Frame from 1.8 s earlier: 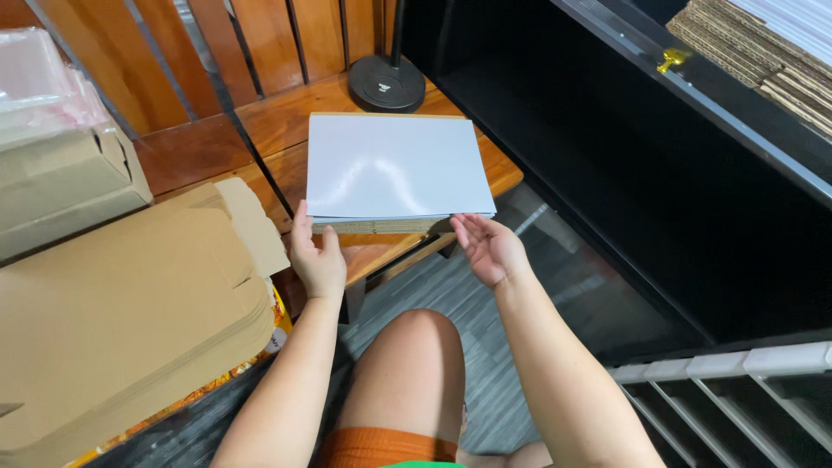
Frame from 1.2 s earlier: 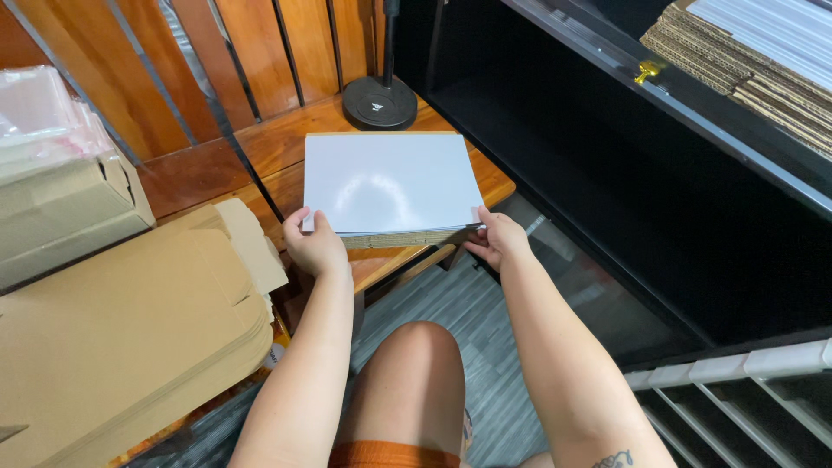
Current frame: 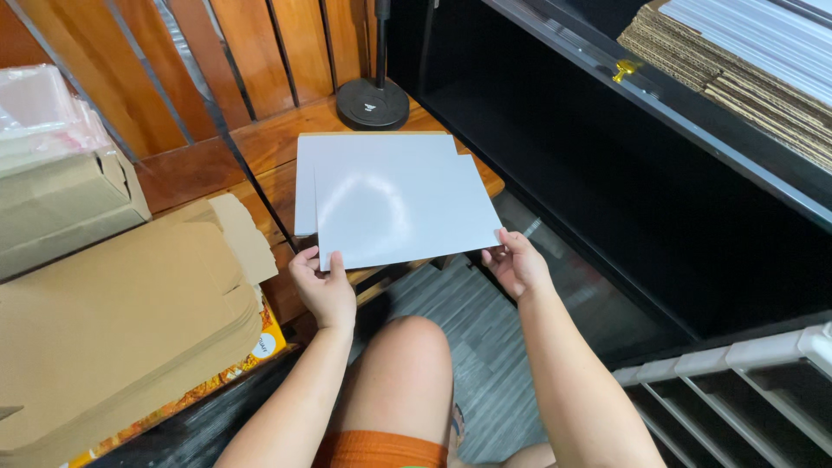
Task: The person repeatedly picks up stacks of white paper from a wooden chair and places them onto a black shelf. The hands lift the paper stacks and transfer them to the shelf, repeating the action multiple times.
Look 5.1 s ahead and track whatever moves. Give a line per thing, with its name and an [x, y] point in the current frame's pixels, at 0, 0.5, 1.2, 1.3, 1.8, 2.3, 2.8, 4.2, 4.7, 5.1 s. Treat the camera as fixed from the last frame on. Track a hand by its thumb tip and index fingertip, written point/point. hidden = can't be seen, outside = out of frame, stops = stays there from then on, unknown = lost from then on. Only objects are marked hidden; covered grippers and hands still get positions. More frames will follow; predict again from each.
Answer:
glossy white paper sheet: [403, 209] [414, 215] [415, 218] [416, 215] [441, 167] outside outside outside outside outside
left hand: [335, 255]/[314, 253] [343, 248]/[319, 234] [341, 251]/[322, 229] [342, 250]/[323, 228] [333, 195]/[314, 168] [500, 33]/outside outside outside outside outside
right hand: [500, 226]/[502, 238] [506, 238]/[506, 234] [499, 240]/[502, 229] [499, 242]/[502, 229] [538, 211]/[542, 195] [812, 111]/[821, 93] outside outside outside outside

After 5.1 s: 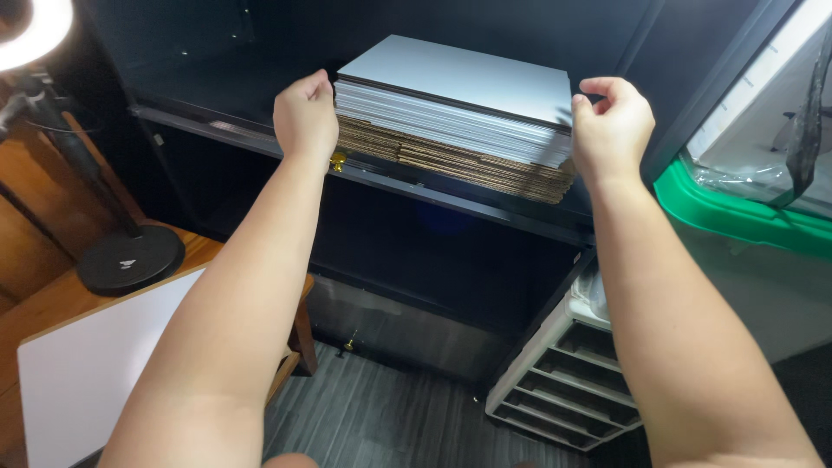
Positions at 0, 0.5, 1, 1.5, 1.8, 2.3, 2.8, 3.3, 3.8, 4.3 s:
glossy white paper sheet: [98, 364] [98, 364] [98, 364] [98, 364] [98, 364] [98, 364] [98, 364] [98, 364] [91, 382] [103, 373]
left hand: [323, 82]/[324, 73] [197, 297]/[162, 275] [102, 458]/[44, 460] [90, 467]/outside outside outside outside stops
right hand: [580, 96]/[580, 87] [413, 251]/[406, 240] [301, 344]/[291, 340] [263, 394]/[239, 359] [264, 400]/[237, 360] [262, 400]/[238, 358] [262, 402]/[241, 357] [290, 345]/[290, 319] [283, 341]/[278, 328] [293, 313]/[276, 323]

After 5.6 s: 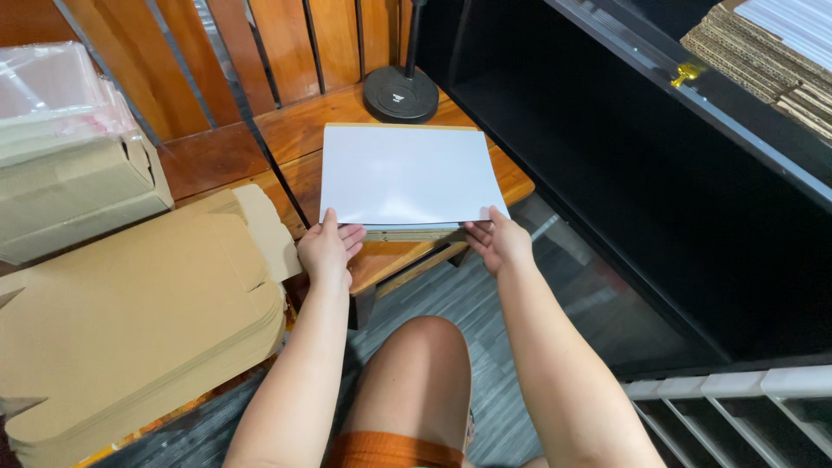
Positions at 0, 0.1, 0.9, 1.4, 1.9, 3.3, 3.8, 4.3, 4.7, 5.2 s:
glossy white paper sheet: [408, 174] [410, 175] [420, 201] [430, 221] [434, 223] outside outside outside outside outside
left hand: [327, 207]/[339, 220] [330, 208]/[340, 221] [345, 247]/[352, 254] [352, 264]/[346, 255] [350, 241]/[341, 232] outside outside outside outside outside
right hand: [493, 208]/[485, 216] [495, 209]/[491, 216] [506, 236]/[507, 235] [516, 258]/[518, 257] [517, 247]/[521, 236] outside outside outside outside outside

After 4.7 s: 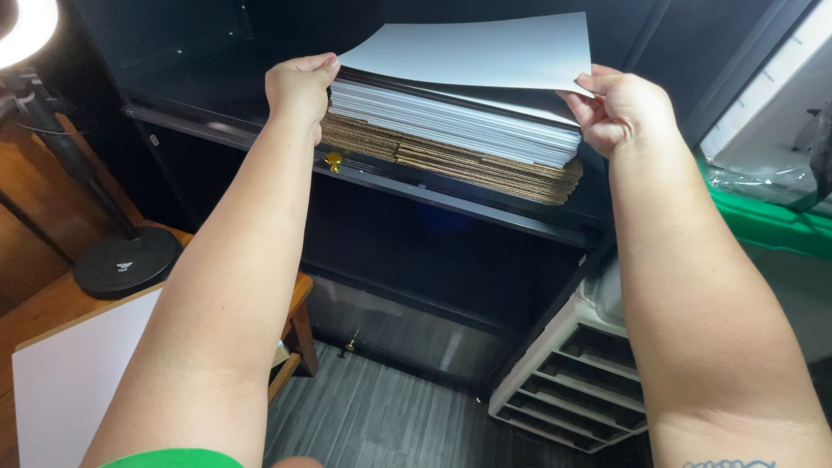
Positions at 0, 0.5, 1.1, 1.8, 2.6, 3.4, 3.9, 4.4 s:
glossy white paper sheet: [471, 55] [465, 68] [469, 74] [466, 88] [466, 88] hidden hidden hidden
left hand: [339, 62]/[337, 56] [339, 67]/[335, 60] [338, 68]/[337, 63] [308, 157]/[300, 136] [94, 456]/[84, 454] [84, 467]/outside [82, 463]/outside [80, 463]/outside
right hand: [583, 80]/[590, 66] [573, 83]/[580, 81] [574, 95]/[580, 99] [584, 117]/[580, 106] [315, 308]/[306, 301] [240, 393]/[229, 361] [250, 404]/[232, 358] [248, 406]/[231, 359]

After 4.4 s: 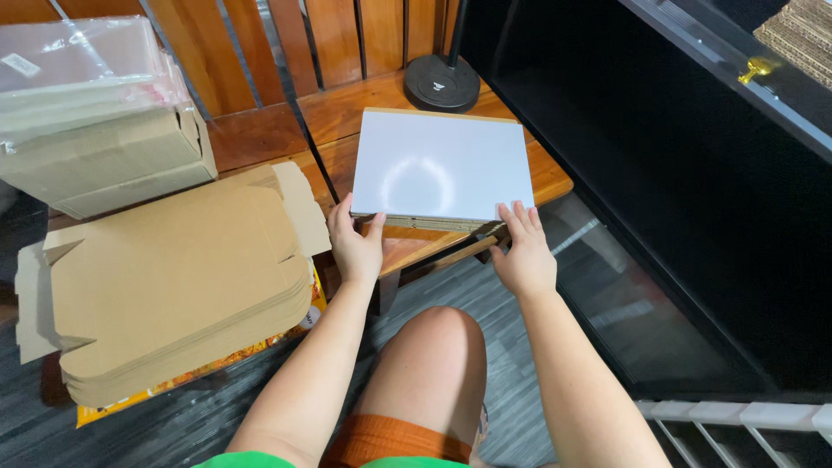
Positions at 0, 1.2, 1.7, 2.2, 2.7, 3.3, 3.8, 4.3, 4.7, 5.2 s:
glossy white paper sheet: [441, 165] [446, 163] [447, 159] [445, 165] [446, 164] [449, 175] [461, 199] [471, 207] [471, 207] [494, 189]
left hand: [382, 213]/[348, 197] [387, 199]/[361, 201] [385, 201]/[360, 202] [375, 206]/[359, 202] [358, 194]/[360, 199] [356, 212]/[351, 208] [375, 240]/[376, 254] [389, 228]/[376, 224] [393, 230]/[375, 220] [389, 201]/[375, 186]
right hand: [491, 253]/[500, 209] [425, 236]/[425, 219] [473, 215]/[467, 212] [535, 199]/[537, 208] [531, 202]/[534, 208] [536, 217]/[541, 222] [554, 237]/[558, 241] [562, 233]/[562, 231] [557, 236]/[561, 230] [589, 232]/[597, 220]

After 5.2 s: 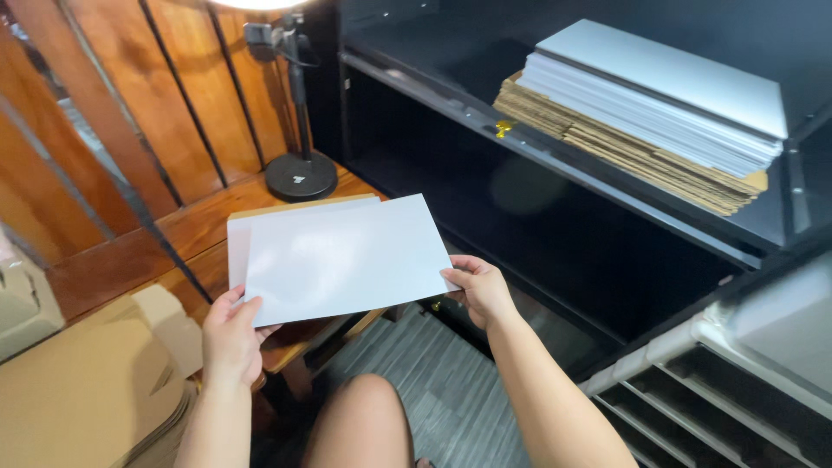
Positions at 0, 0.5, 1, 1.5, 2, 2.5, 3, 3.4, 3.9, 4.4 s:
glossy white paper sheet: [345, 260] [459, 135] [657, 46] [709, 41] [694, 55] [690, 64] [690, 65] [688, 66] [684, 68] [682, 75]
left hand: [258, 296]/[243, 286] [344, 186]/[318, 138] [507, 57]/[484, 25] [552, 19]/[557, 10] [549, 35]/[548, 33] [550, 41]/[549, 39] [549, 42]/[547, 42] [549, 43]/[548, 41] [545, 46]/[541, 38] [464, 177]/[456, 155]
right hand: [440, 271]/[445, 260] [576, 182]/[585, 166] [765, 116]/[776, 111] [809, 102]/[824, 95] [801, 99]/[813, 90] [803, 96]/[806, 94] [794, 114]/[801, 113] [793, 121]/[805, 118] [793, 130]/[818, 107] [673, 170]/[696, 148]

